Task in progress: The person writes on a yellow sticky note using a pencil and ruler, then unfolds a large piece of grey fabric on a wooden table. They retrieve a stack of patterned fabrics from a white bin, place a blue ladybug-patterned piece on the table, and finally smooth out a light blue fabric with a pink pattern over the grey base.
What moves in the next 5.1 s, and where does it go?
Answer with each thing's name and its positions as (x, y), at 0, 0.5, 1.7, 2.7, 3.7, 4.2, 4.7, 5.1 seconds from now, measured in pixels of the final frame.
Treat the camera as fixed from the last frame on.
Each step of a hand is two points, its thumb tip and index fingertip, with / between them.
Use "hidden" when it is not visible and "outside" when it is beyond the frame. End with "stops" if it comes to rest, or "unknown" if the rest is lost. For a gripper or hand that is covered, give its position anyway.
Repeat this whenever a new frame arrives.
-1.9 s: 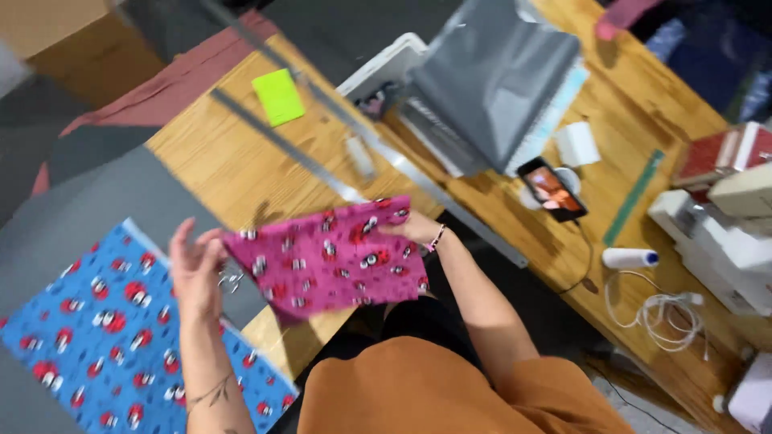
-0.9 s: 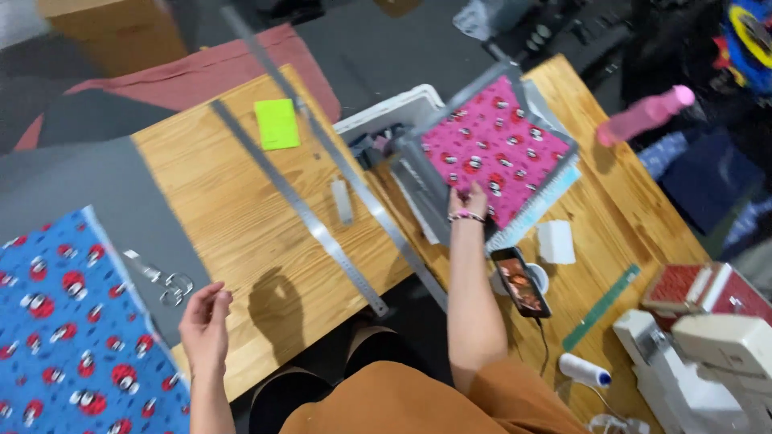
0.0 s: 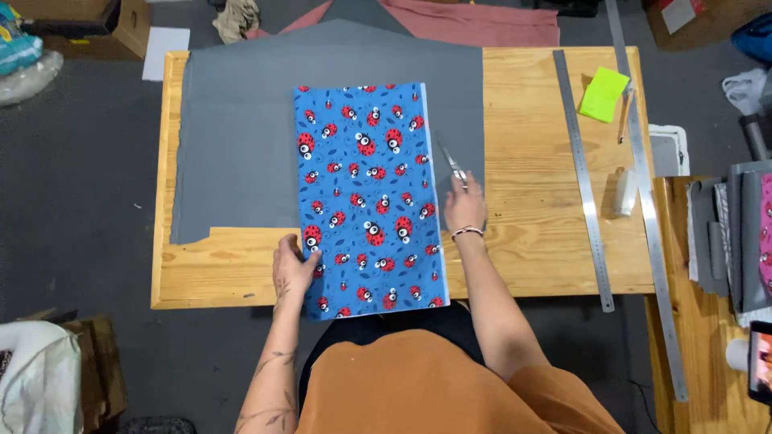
blue ladybug fabric with pale reverse: (368, 199) (366, 193) (328, 170) (337, 124) (337, 114) (345, 123) (356, 168) (357, 178)
metal scissors: (456, 169) (522, 187) stops
large grey fabric: (259, 133) (259, 133) (259, 133) (259, 133) (259, 133) (200, 119) (319, 35) (322, 44)
left hand: (319, 256)/(293, 237) (417, 305)/(425, 264) (204, 254)/(215, 249) (239, 177)/(231, 191) (246, 194)/(183, 183) (211, 200)/(183, 203) (228, 285)/(203, 284) (230, 299)/(206, 296)
right hand: (448, 195)/(453, 177) (470, 214)/(476, 201) (468, 198)/(471, 203) (457, 207)/(469, 196) (461, 175)/(490, 165) (471, 195)/(484, 196) (503, 235)/(515, 231) (506, 242)/(517, 239)

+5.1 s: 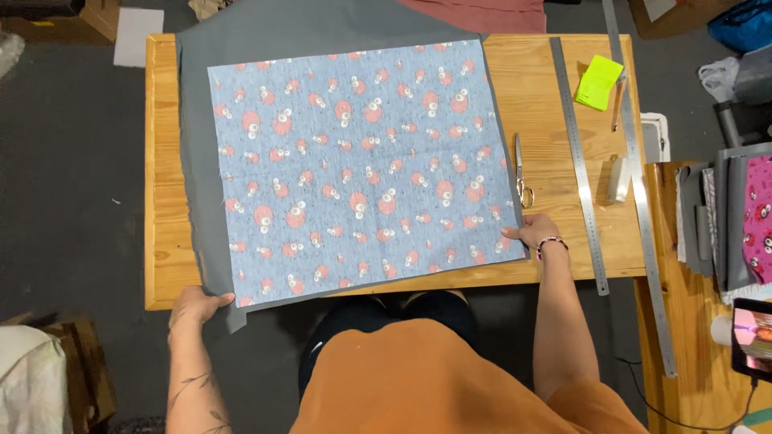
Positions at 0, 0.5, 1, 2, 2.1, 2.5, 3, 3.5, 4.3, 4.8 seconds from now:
blue ladybug fabric with pale reverse: (361, 170) (361, 153) (376, 95) stops
large grey fabric: (320, 29) outside outside outside outside (352, 4) outside outside outside outside
left hand: (231, 297)/(205, 296) (356, 178)/(333, 156) (358, 176)/(335, 154) (356, 174)/(335, 150) (355, 173)/(334, 150) (357, 168)/(335, 148) (241, 27)/(219, 33) (218, 36)/(208, 33) (189, 34)/(183, 33) (217, 26)/(208, 7)
right hand: (507, 229)/(517, 227) (484, 237)/(495, 236) (504, 24)/(506, 42) outside/(526, 12) outside (532, 17)/(544, 41) (532, 18)/(546, 27) (550, 17)/(555, 16) (579, 5)/(567, 16) (566, 25)/(565, 46)

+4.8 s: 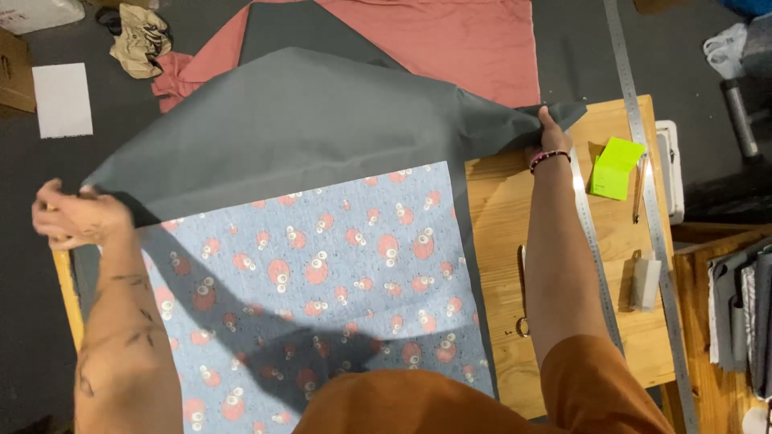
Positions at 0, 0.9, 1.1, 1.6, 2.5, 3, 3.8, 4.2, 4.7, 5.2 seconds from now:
blue ladybug fabric with pale reverse: (314, 307) (314, 307) (314, 307) (278, 323) (320, 313) (330, 318) (331, 345) (340, 355) (335, 341) (349, 346)
large grey fabric: (302, 123) (293, 122) (293, 122) (302, 131) (267, 234) stops
left hand: (96, 196)/(73, 184) (295, 193)/(266, 157) (294, 194)/(265, 158) (292, 197)/(264, 159) (326, 205)/(291, 170) (329, 216)/(292, 180) (433, 351)/(416, 310) (432, 332)/(408, 298) (418, 308)/(400, 287) (422, 307)/(402, 286)
right hand: (542, 104)/(545, 120) (443, 273)/(456, 268) (442, 336)/(461, 332) (445, 377)/(454, 374) (436, 350)/(459, 318) (436, 359)/(462, 326) (481, 370)/(498, 347) (494, 372)/(503, 367) (495, 363)/(501, 361) (498, 374)/(504, 371)

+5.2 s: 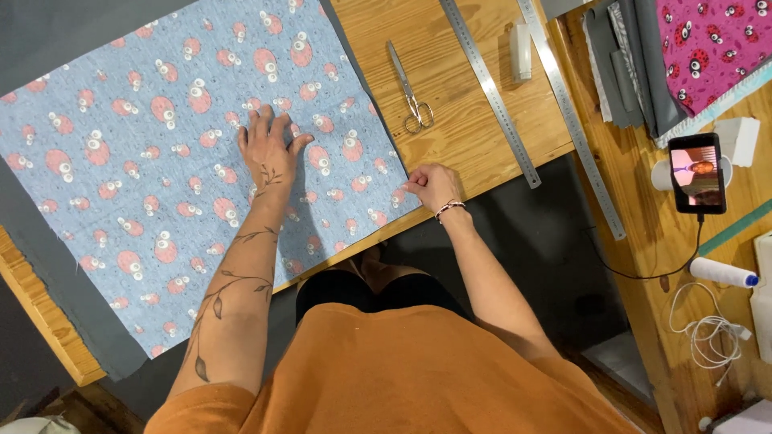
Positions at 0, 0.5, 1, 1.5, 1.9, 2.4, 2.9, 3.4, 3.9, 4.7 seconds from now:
blue ladybug fabric with pale reverse: (215, 151) (213, 150) (214, 152) (213, 166) (204, 168) (208, 173) (216, 172) (215, 174) (209, 179) (207, 177)
left hand: (312, 136)/(287, 119) (313, 135)/(285, 118) (291, 140)/(257, 121) (134, 257)/(89, 277) (106, 253)/(86, 281) (109, 250)/(89, 280) (115, 253)/(91, 258) (121, 296)/(110, 298) (144, 307)/(127, 315) (142, 307)/(131, 314)
right hand: (405, 189)/(410, 185) (406, 193)/(406, 183) (408, 202)/(401, 186) (413, 199)/(403, 184) (415, 203)/(405, 188) (417, 202)/(404, 193) (404, 199)/(407, 193) (335, 239)/(392, 196) (312, 257)/(376, 201) (319, 253)/(383, 201)

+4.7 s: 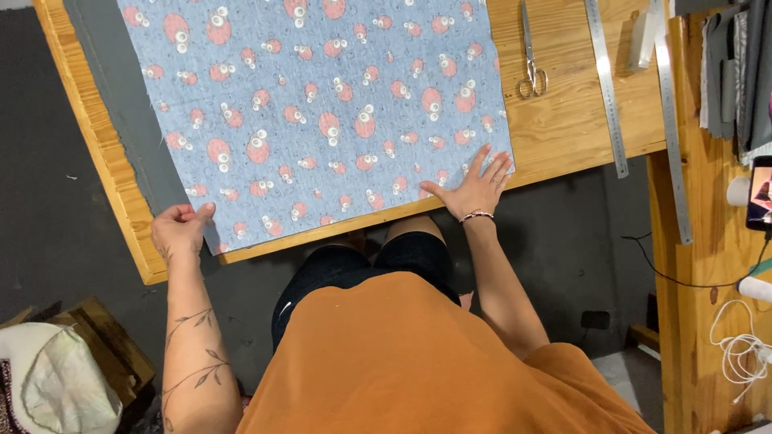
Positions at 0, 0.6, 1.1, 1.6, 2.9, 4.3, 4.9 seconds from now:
left hand: (209, 208)/(197, 213) (211, 208)/(197, 212) (214, 208)/(201, 211) (209, 206)/(182, 203) (376, 194)/(383, 165) (376, 192)/(385, 160) (290, 186)/(272, 151)
right hand: (417, 183)/(488, 147) (419, 184)/(490, 147) (417, 183)/(489, 146) (413, 185)/(488, 146) (354, 162)/(362, 119) (412, 148)/(428, 108) (421, 154)/(436, 120)

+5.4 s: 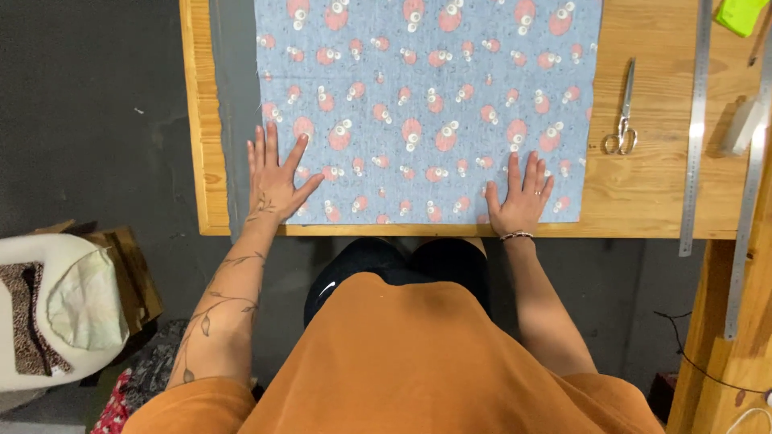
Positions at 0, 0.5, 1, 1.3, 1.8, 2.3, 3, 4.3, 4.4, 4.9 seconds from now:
blue ladybug fabric with pale reverse: (422, 90) (422, 90) (422, 90) (422, 90) (415, 88) (413, 83) (450, 85) (414, 70) (403, 64) (390, 66)
left hand: (323, 177)/(306, 136) (321, 179)/(300, 136) (321, 179)/(299, 133) (317, 171)/(297, 134) (301, 154)/(265, 130) (292, 148)/(259, 132) (287, 140)/(268, 143) (360, 196)/(336, 169) (385, 217)/(362, 187) (479, 255)/(491, 215)
right hand: (488, 182)/(512, 154) (487, 183)/(511, 155) (486, 182)/(511, 154) (519, 179)/(545, 161) (546, 185)/(578, 181) (547, 185)/(556, 193) (613, 132)/(639, 118) (395, 131)/(403, 80) (378, 119)/(396, 74) (386, 157)/(377, 89)

